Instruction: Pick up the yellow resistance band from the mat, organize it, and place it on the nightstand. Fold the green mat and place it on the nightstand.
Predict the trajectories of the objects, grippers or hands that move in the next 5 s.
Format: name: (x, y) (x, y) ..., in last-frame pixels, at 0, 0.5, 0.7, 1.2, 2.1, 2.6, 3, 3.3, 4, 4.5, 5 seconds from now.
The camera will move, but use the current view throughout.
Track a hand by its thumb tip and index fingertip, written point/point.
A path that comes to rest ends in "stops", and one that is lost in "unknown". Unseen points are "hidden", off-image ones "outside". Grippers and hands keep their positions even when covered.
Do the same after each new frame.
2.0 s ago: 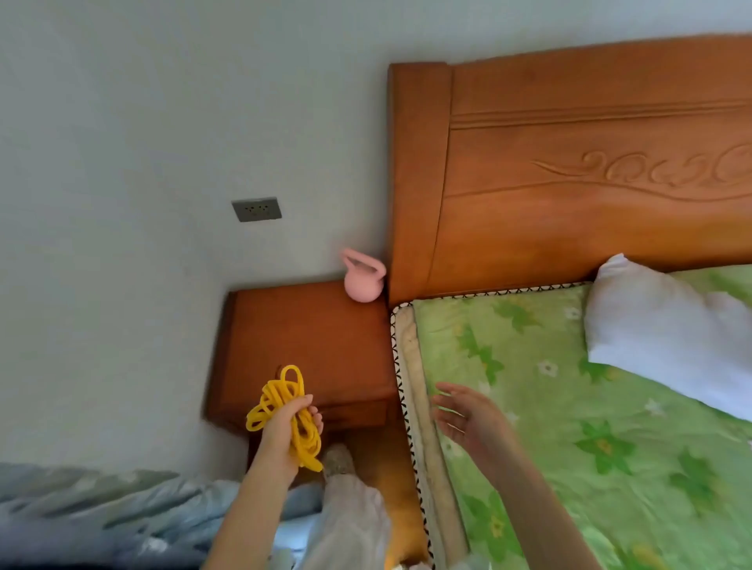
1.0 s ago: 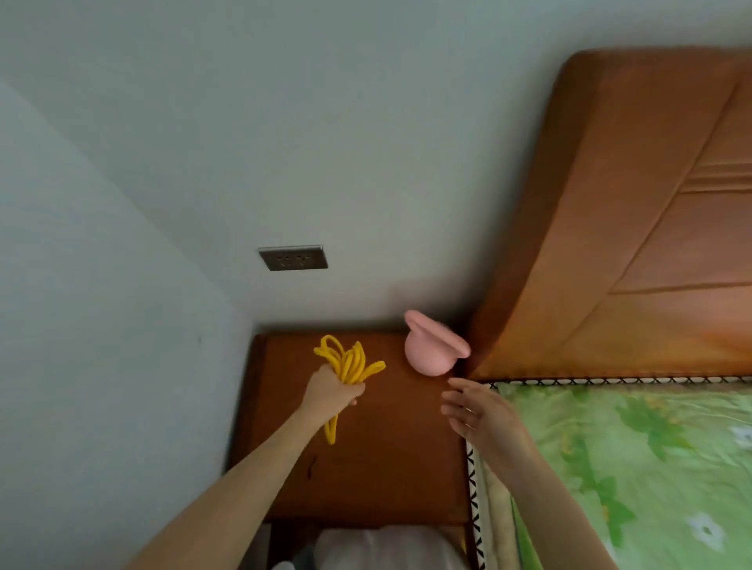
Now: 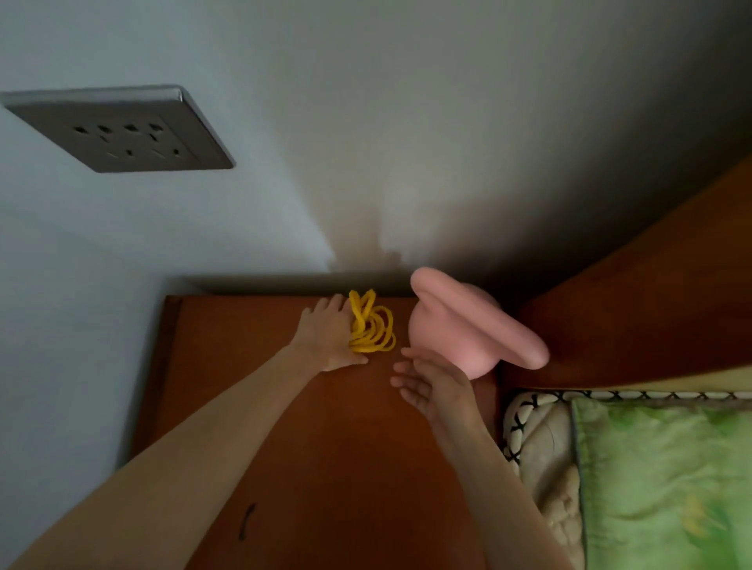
left hand: (368, 358)/(357, 293) (360, 352)/(342, 266) (353, 325)/(319, 260) (293, 380)/(280, 343) unknown
right hand: (416, 363)/(399, 352) (425, 392)/(411, 380) (419, 398)/(405, 385) (448, 428)/(432, 413) unknown

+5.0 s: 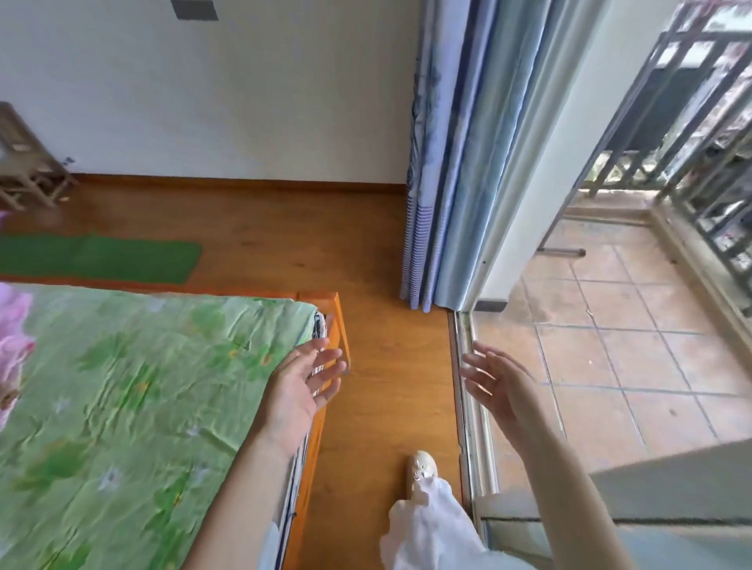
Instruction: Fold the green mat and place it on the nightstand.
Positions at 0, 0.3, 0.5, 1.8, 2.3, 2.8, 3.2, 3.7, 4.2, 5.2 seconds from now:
left hand: (319, 350)/(331, 340) (338, 244)/(349, 234) (333, 217)/(342, 208) (270, 81)/(273, 77) (229, 79)/(231, 77) (170, 51)/(172, 45) (122, 39)/(122, 33) (85, 51)/(83, 46) (14, 60)/(12, 55) outside
right hand: (481, 354)/(469, 344) (467, 240)/(460, 234) (451, 210)/(445, 204) (347, 53)/(341, 53) (283, 51)/(278, 52) (217, 25)/(211, 25) (164, 12)/(158, 11) (108, 16)/(103, 17) (41, 24)/(35, 25) outside

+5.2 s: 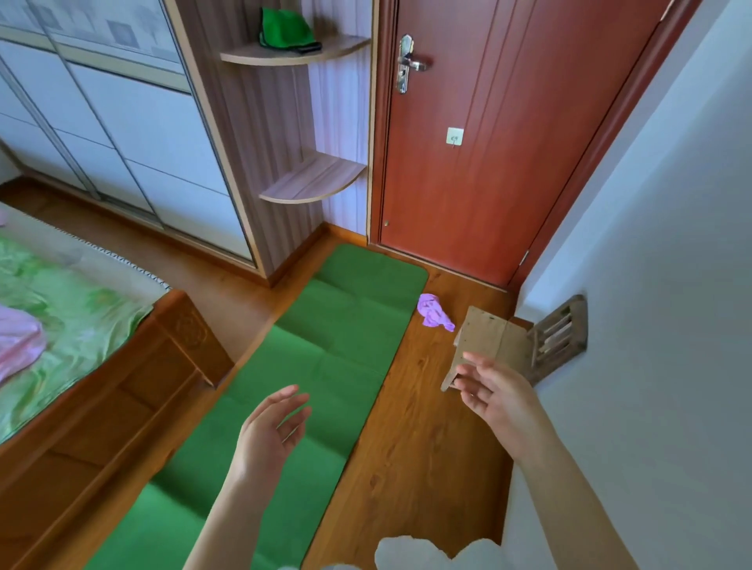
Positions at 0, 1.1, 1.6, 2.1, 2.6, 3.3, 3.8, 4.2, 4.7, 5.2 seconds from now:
green and blue exercise mat: (296, 400) (296, 400) (296, 400) (296, 400) (296, 400) (296, 400) (296, 400) (320, 361) (322, 358) (315, 359)
left hand: (292, 399)/(299, 390) (372, 233)/(376, 226) (363, 237)/(363, 228) (366, 288)/(367, 279) (363, 322)/(366, 318) (363, 365)/(370, 363) (390, 373)/(378, 363) (374, 370)/(372, 360) (381, 376)/(380, 356) (364, 363)/(370, 347)
right hand: (469, 360)/(459, 360) (470, 212)/(464, 214) (466, 206)/(464, 205) (440, 230)/(434, 226) (409, 294)/(404, 291) (399, 335)/(399, 337) (399, 336)/(407, 328) (395, 337)/(403, 331) (401, 335)/(405, 330) (380, 323)/(379, 310)

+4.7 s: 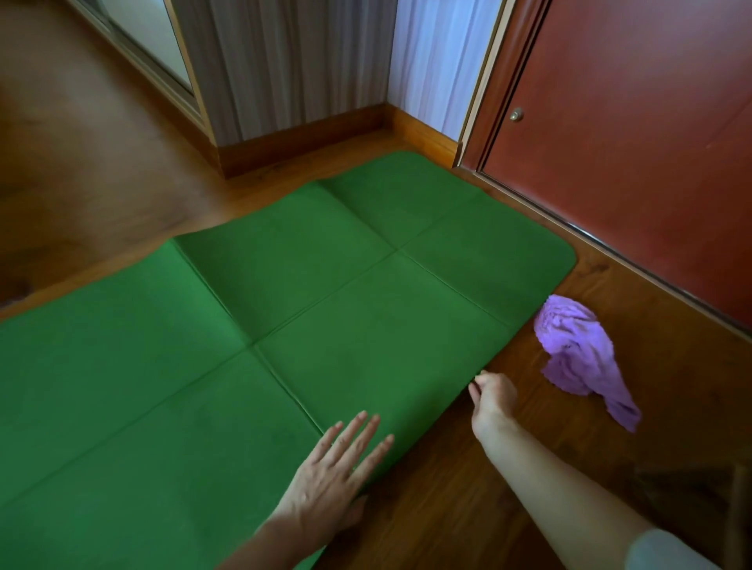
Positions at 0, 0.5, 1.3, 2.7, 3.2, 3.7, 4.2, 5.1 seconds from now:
green and blue exercise mat: (253, 358) (224, 356) (192, 352) (174, 341) (91, 336) (60, 343) (52, 371) (88, 358)
left hand: (364, 504)/(386, 431) (312, 447)/(354, 396) (218, 409)/(261, 350) (148, 423)/(193, 322) (134, 403)/(155, 326) (65, 452)/(85, 363) (54, 436)/(57, 373) (97, 455)/(85, 406)
right hand: (474, 385)/(488, 373) (423, 326)/(435, 287) (336, 277)/(363, 248) (256, 421)/(232, 325) (205, 371)/(199, 280) (200, 393)/(189, 324) (233, 395)/(193, 343) (204, 375)/(178, 352)

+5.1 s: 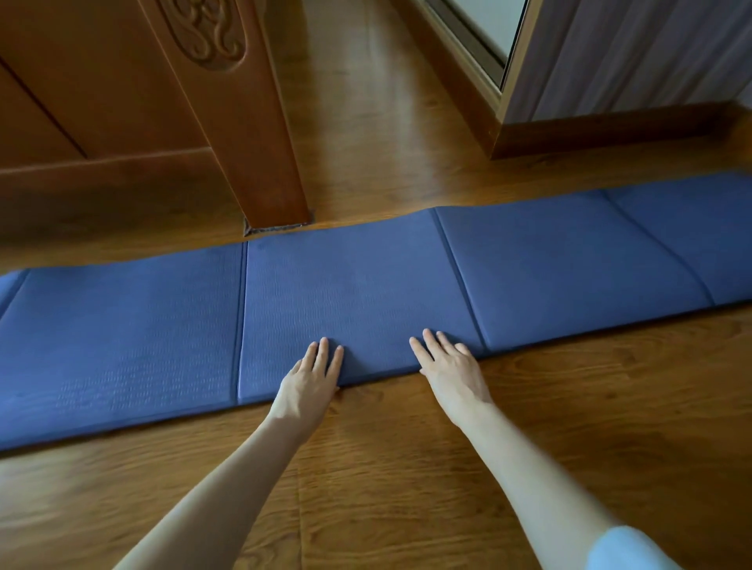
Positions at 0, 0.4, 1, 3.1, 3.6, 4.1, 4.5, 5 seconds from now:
green and blue exercise mat: (353, 306) (352, 303) (354, 336) (398, 372) (393, 373) (363, 365) (396, 376) (396, 376)
left hand: (326, 392)/(331, 344) (298, 411)/(318, 378) (277, 467)/(302, 437) (487, 525)/(475, 427) (473, 481)/(548, 443) (368, 508)/(470, 418) (349, 532)/(418, 445) (536, 480)/(539, 424)
right hand: (430, 364)/(415, 329) (445, 354)/(420, 320) (454, 410)/(434, 387) (538, 474)/(513, 406) (617, 481)/(597, 419) (603, 478)/(592, 415) (682, 517)/(682, 448) outside

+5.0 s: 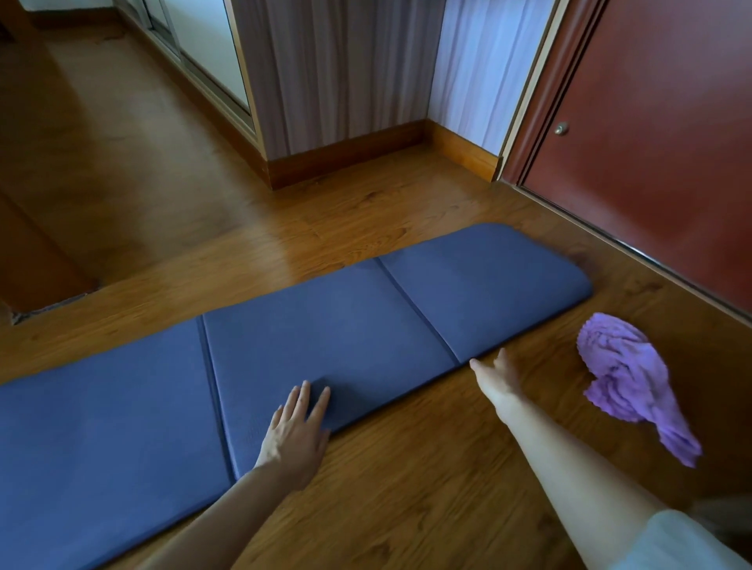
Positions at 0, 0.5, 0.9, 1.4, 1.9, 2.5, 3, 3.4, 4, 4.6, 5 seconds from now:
green and blue exercise mat: (235, 394) (247, 390) (255, 385) (250, 388) (208, 404) (190, 409) stops
left hand: (327, 418)/(321, 377) (331, 422)/(320, 378) (326, 421)/(322, 376) (269, 366)/(253, 329) (121, 406)/(108, 380) (258, 413)/(249, 419) (256, 451)/(232, 440) (246, 445)/(223, 431) (252, 463)/(245, 395) (271, 462)/(260, 405) (275, 465)/(254, 408)
right hand: (474, 359)/(504, 345) (479, 342)/(506, 345) (475, 331)/(504, 324) (446, 342)/(449, 327) (423, 392)/(409, 358) (424, 392)/(406, 358) (373, 421)/(373, 371) (370, 421)/(367, 375) (372, 421)/(367, 374) (428, 368)/(450, 338) (435, 346)/(451, 342)

